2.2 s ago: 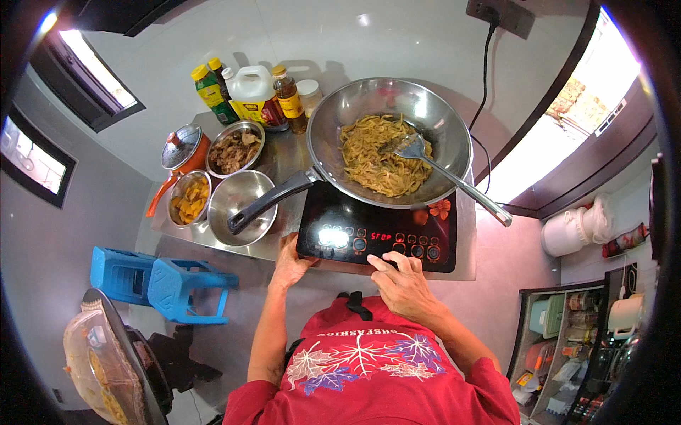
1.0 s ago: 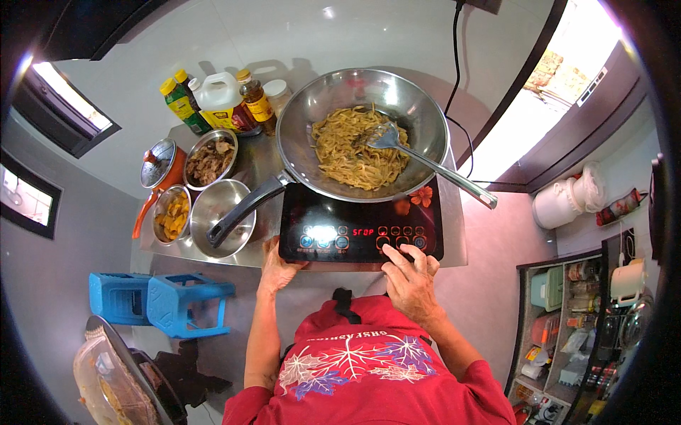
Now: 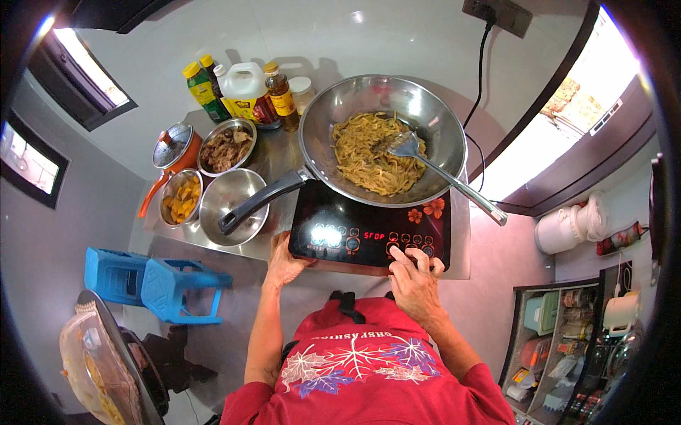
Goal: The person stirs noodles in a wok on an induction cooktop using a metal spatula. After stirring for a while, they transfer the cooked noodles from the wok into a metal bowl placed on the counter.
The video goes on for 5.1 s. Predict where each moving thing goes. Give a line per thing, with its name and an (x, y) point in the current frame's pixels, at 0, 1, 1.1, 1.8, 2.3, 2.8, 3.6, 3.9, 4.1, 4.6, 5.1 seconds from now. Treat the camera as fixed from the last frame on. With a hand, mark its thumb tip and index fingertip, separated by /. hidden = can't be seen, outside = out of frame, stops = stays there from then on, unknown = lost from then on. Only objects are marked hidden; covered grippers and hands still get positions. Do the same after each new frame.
right hand: (393, 278)/(394, 268) (394, 280)/(395, 272) (393, 277)/(394, 268) (405, 278)/(407, 271) (452, 275)/(451, 269) (412, 390)/(404, 394) (427, 386)/(418, 385) (430, 315)/(431, 309) (442, 278)/(448, 271) (425, 277)/(429, 270) (429, 274)/(433, 271)

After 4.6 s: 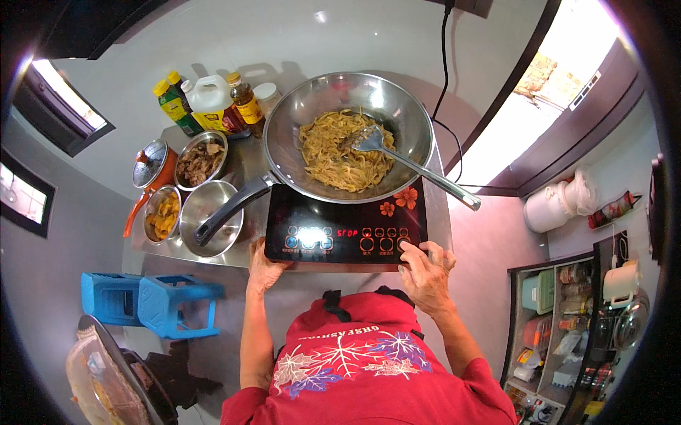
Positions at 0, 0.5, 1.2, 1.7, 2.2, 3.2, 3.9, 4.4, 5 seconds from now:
metal slotted spatula: (405, 161) (405, 161) (405, 161) (405, 161) (405, 161) (405, 161) (405, 161) (402, 160) (429, 182)
left hand: (297, 261)/(285, 239) (296, 260)/(284, 238) (297, 260)/(284, 237) (297, 261)/(284, 238) (298, 262)/(285, 236) (335, 270)/(329, 253) (337, 269)/(329, 252) (263, 233)/(244, 216) (250, 213)/(252, 185)
right hand: (406, 269)/(408, 262) (408, 267)/(412, 263) (400, 266)/(408, 259) (385, 273)/(392, 266) (411, 249)/(415, 239) (430, 209)/(435, 191) (434, 201)/(437, 183) (438, 199)/(432, 172) (483, 206)/(470, 196)

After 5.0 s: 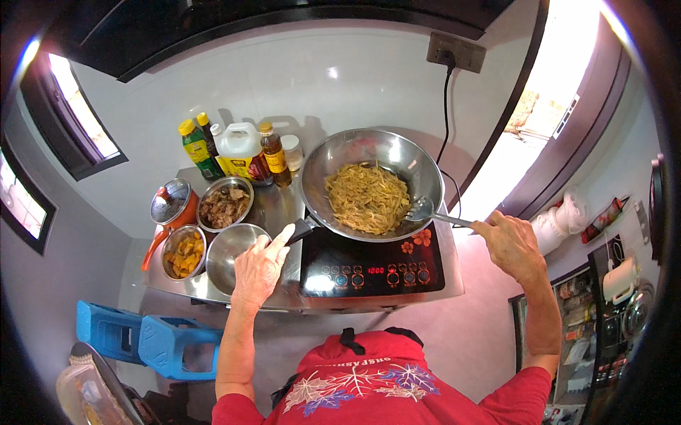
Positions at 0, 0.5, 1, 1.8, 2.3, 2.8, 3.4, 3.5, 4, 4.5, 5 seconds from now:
metal slotted spatula: (445, 219) (432, 201) (422, 179) (428, 180) (403, 213) (426, 178) (415, 213) (417, 202) (394, 201) (408, 199) (402, 197)
right hand: (488, 233)/(477, 226) (473, 220)/(465, 213) (444, 192)/(440, 185) (458, 197)/(452, 189) (446, 238)/(449, 229) (465, 212)/(463, 204) (456, 238)/(445, 222) (451, 227)/(442, 214) (438, 219)/(423, 205) (446, 217)/(434, 207) (444, 213)/(436, 204)

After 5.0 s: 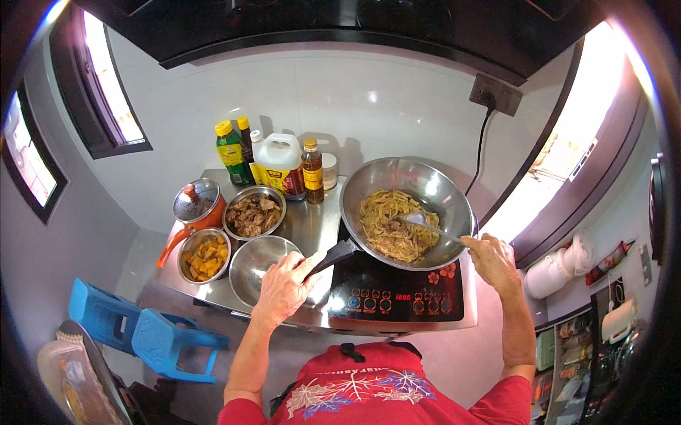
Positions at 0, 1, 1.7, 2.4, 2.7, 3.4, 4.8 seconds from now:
metal slotted spatula: (437, 231) (431, 192) (424, 199) (439, 233) (434, 235) (427, 217) (454, 248)
yellow noodles: (399, 225) (406, 230) (416, 232) (411, 228) (407, 227) (407, 228) (400, 228)
left hand: (321, 277)/(324, 252) (326, 273)/(323, 248) (330, 260)/(327, 241) (316, 277)/(320, 251) stops
right hand: (474, 249)/(468, 240) (469, 169)/(463, 175) (454, 181)/(448, 185) (476, 244)/(462, 236) (470, 251)/(458, 243) (455, 239)/(448, 233) (490, 269)/(481, 259)

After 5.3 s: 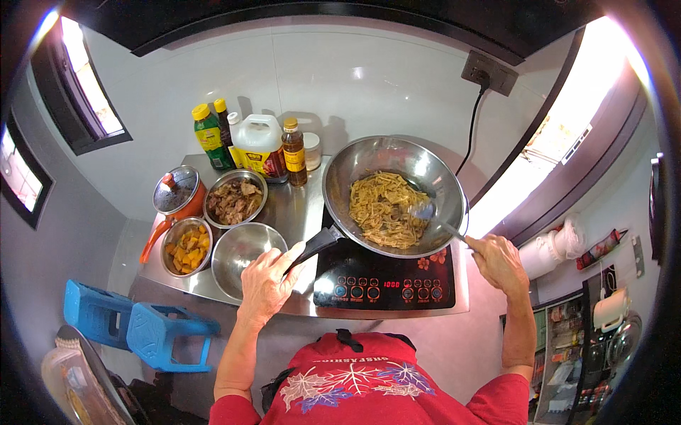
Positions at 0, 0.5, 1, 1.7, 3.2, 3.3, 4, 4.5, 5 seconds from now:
metal slotted spatula: (445, 226) (438, 203) (424, 191) (450, 219) (442, 247) (433, 255) (464, 241) (465, 244) (432, 217)
left hand: (300, 269)/(301, 245) (301, 269)/(300, 245) (301, 267)/(301, 244) (300, 268)/(301, 244) (300, 269)/(301, 244) (300, 269)/(300, 245) (301, 268)/(301, 244) (302, 276)/(299, 252) (332, 320)/(335, 307)
right hand: (477, 252)/(469, 242) (464, 229)/(455, 223) (448, 217)/(443, 210) (477, 245)/(470, 237) (483, 271)/(476, 264) (474, 276)/(471, 272) (500, 258)/(493, 256) (506, 261)/(497, 256) (479, 238)/(464, 229)

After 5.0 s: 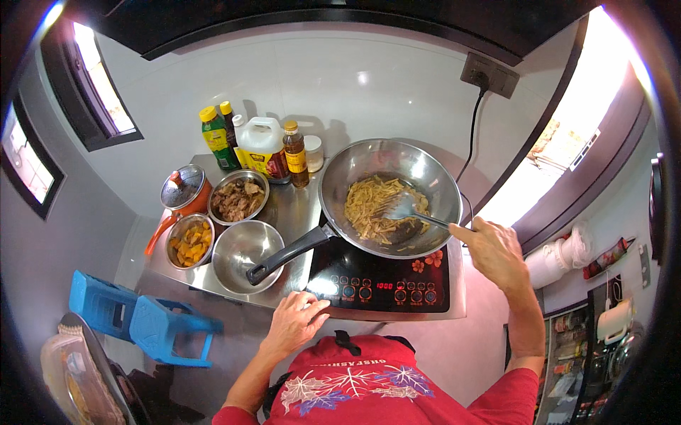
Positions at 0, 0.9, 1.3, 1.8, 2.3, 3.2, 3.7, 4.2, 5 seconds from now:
metal slotted spatula: (426, 219) (439, 242) (417, 236) (401, 183) (434, 189) (445, 208) (444, 215) (440, 228) (425, 212)
yellow noodles: (383, 209) (398, 208) (397, 205) (391, 209) stops
left hand: (324, 317)/(327, 305) (307, 314)/(296, 296) (322, 314)/(303, 290) (329, 315)/(309, 292) (331, 315)/(309, 295) unknown
right hand: (472, 242)/(458, 233) (487, 254)/(478, 241) (476, 254)/(465, 234) (449, 205)/(441, 198) (477, 215)/(468, 206) (477, 229)/(475, 227) (479, 241)/(476, 236) (482, 254)/(479, 249) (459, 231)/(452, 223)

